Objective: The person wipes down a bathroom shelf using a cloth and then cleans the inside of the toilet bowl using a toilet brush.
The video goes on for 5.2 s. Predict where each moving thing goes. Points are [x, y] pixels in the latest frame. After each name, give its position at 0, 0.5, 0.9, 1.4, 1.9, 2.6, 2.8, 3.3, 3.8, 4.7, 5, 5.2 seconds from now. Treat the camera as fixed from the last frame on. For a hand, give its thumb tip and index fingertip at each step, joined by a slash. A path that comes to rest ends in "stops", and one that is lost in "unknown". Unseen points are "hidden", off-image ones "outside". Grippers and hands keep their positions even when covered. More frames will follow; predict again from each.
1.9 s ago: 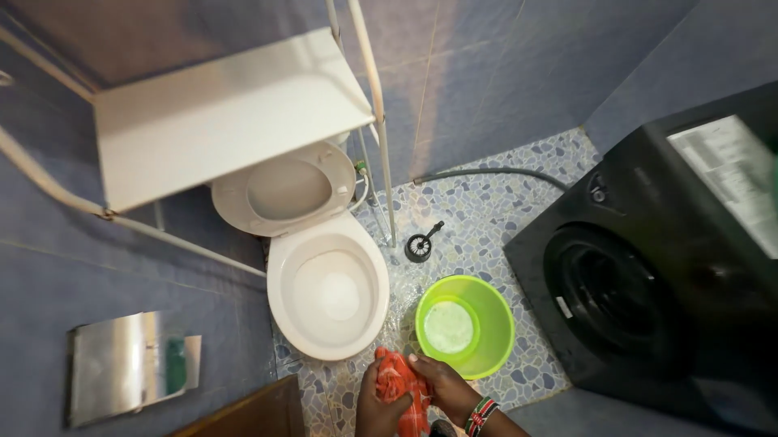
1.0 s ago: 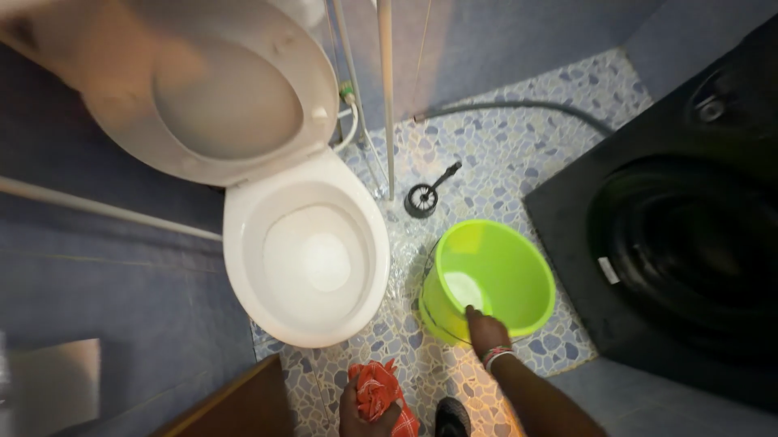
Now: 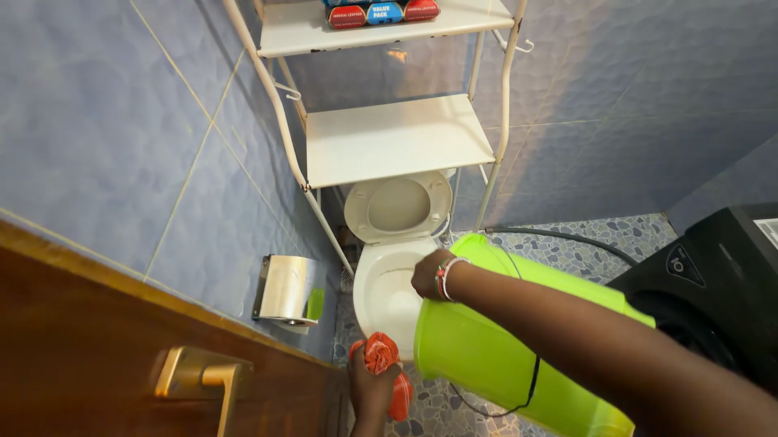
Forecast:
red cloth: [383, 362] [390, 366] [430, 344] [494, 355] [534, 341] stops
green plastic bucket: [523, 342] [544, 349] [495, 323] [516, 335] [547, 357] [553, 355] [551, 343] stops
black toilet brush: [488, 259] [488, 259] [488, 259] [488, 259] [488, 259] [488, 259] [488, 259] [490, 269] [518, 274] [432, 287] [424, 283] [415, 290]
left hand: [399, 366]/[368, 343] [408, 372]/[377, 348] [456, 341]/[418, 322] [502, 349]/[484, 330] [464, 373]/[465, 341] [440, 332]/[436, 301] [438, 334]/[439, 306] [440, 333]/[445, 306] [444, 331]/[451, 305] [433, 340]/[400, 310] stops
right hand: [431, 291]/[436, 290] [476, 292]/[478, 294] [550, 353]/[538, 358] [557, 391]/[544, 389] [548, 397]/[534, 384] [501, 351]/[514, 338] [503, 300]/[518, 284] [501, 270]/[500, 269] [537, 288]/[540, 290] [446, 289]/[449, 288] [436, 283]/[438, 279] [426, 293]/[433, 297]

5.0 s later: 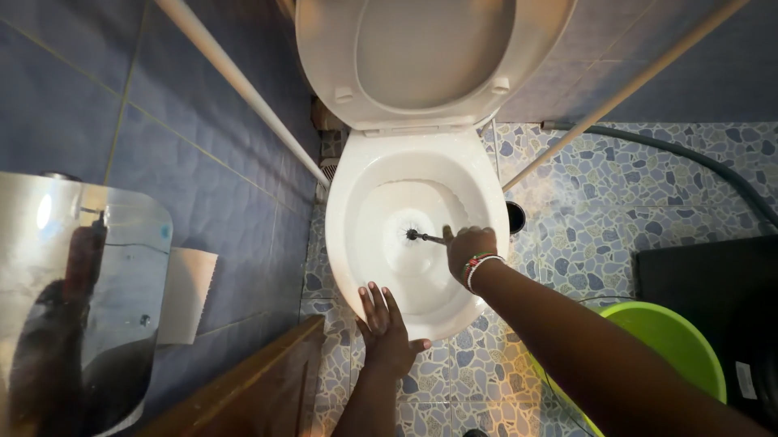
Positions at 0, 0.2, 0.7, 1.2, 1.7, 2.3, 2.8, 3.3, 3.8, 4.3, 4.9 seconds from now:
black toilet brush: [433, 239] [416, 252] [449, 268] [422, 201] [443, 247] [423, 225] [427, 276] [452, 207] [382, 235] [423, 207] [392, 235]
right hand: [454, 250]/[457, 243] [435, 271]/[446, 276] [486, 259]/[487, 251] [466, 231]/[455, 218] [446, 250]/[437, 248] [440, 241]/[441, 243] [462, 272]/[465, 270] [489, 257]/[482, 245] [416, 247]/[421, 249] [445, 236]/[440, 233] [427, 264]/[436, 265]

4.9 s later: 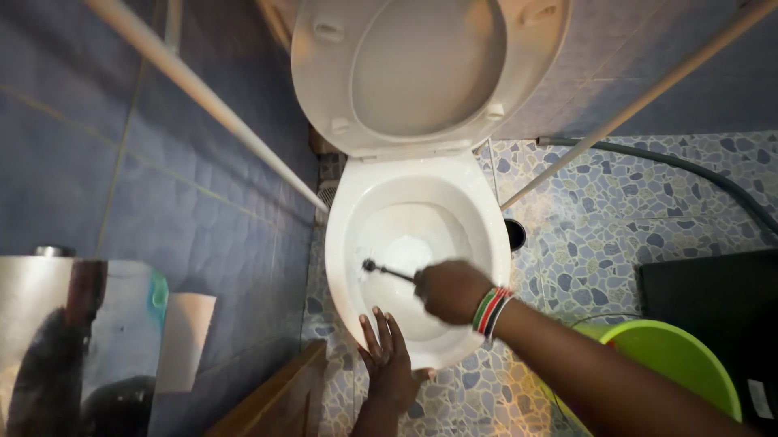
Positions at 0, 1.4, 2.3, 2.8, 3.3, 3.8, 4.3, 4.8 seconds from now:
black toilet brush: [393, 273] [467, 242] [402, 228] [458, 246] [392, 294] [420, 245] [469, 246] [463, 254]
right hand: [429, 302]/[438, 302] [509, 291]/[504, 282] [436, 253]/[438, 254] [486, 256]/[483, 248] [423, 275]/[431, 268] [445, 271]/[447, 272] [500, 293]/[493, 288] [502, 305]/[495, 294]

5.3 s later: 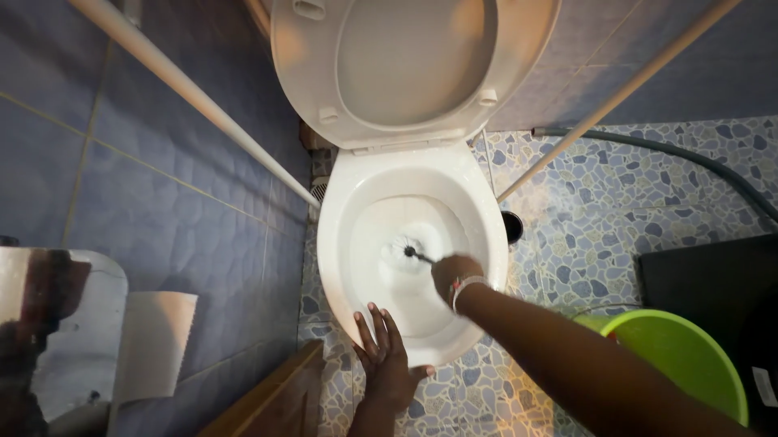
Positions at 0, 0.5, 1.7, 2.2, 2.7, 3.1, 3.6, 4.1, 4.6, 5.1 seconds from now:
black toilet brush: [423, 257] [415, 300] [425, 281] [428, 247] [450, 212] [453, 223] [407, 290] [420, 249] [460, 238] [393, 297]
right hand: [445, 284]/[445, 284] [451, 310]/[457, 311] [455, 307]/[449, 298] [464, 270]/[460, 259] [469, 224]/[473, 226] [484, 234]/[454, 228] [449, 261]/[452, 261] [440, 261]/[440, 262] [489, 270]/[483, 267] [420, 295]/[432, 290]

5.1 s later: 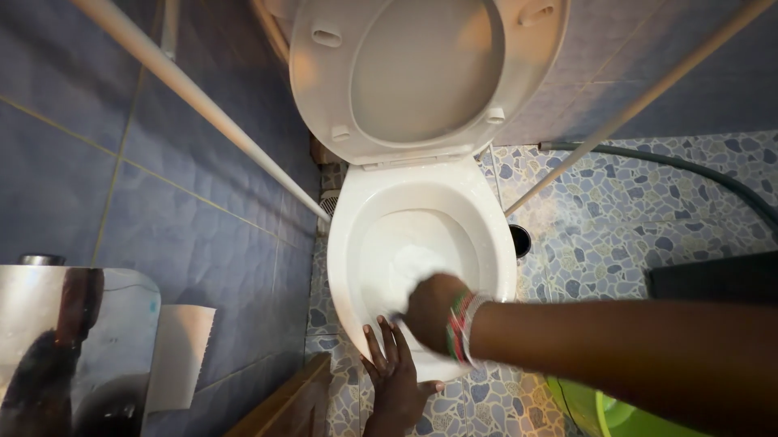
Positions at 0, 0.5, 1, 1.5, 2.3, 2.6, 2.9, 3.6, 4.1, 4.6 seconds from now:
black toilet brush: [400, 317] [402, 228] [432, 261] [455, 316] [441, 257] [419, 263] [411, 295] [418, 279] [454, 229] [449, 235]
right hand: [427, 315]/[440, 310] [439, 255]/[431, 254] [464, 270]/[463, 271] [496, 310]/[493, 308] [481, 297]/[476, 289] [443, 292]/[442, 289] [440, 310]/[440, 302] [434, 305]/[440, 301] [505, 261]/[503, 255] [479, 259]/[472, 252]

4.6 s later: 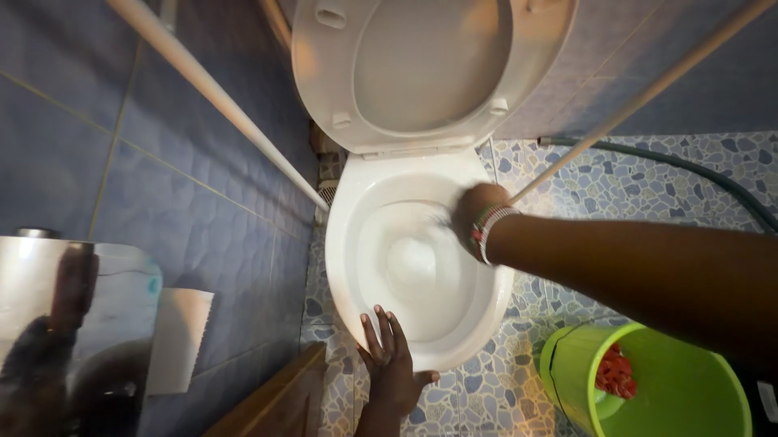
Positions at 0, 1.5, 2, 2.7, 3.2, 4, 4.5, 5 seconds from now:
black toilet brush: [447, 222] [421, 275] [420, 277] [400, 274] [435, 247] [436, 303] [457, 205] [430, 248]
right hand: [478, 246]/[471, 239] [457, 299]/[459, 296] [448, 298]/[456, 294] [436, 293]/[438, 284] [463, 261]/[467, 261] [480, 304]/[480, 305] [521, 258]/[509, 242] [461, 268]/[463, 266]

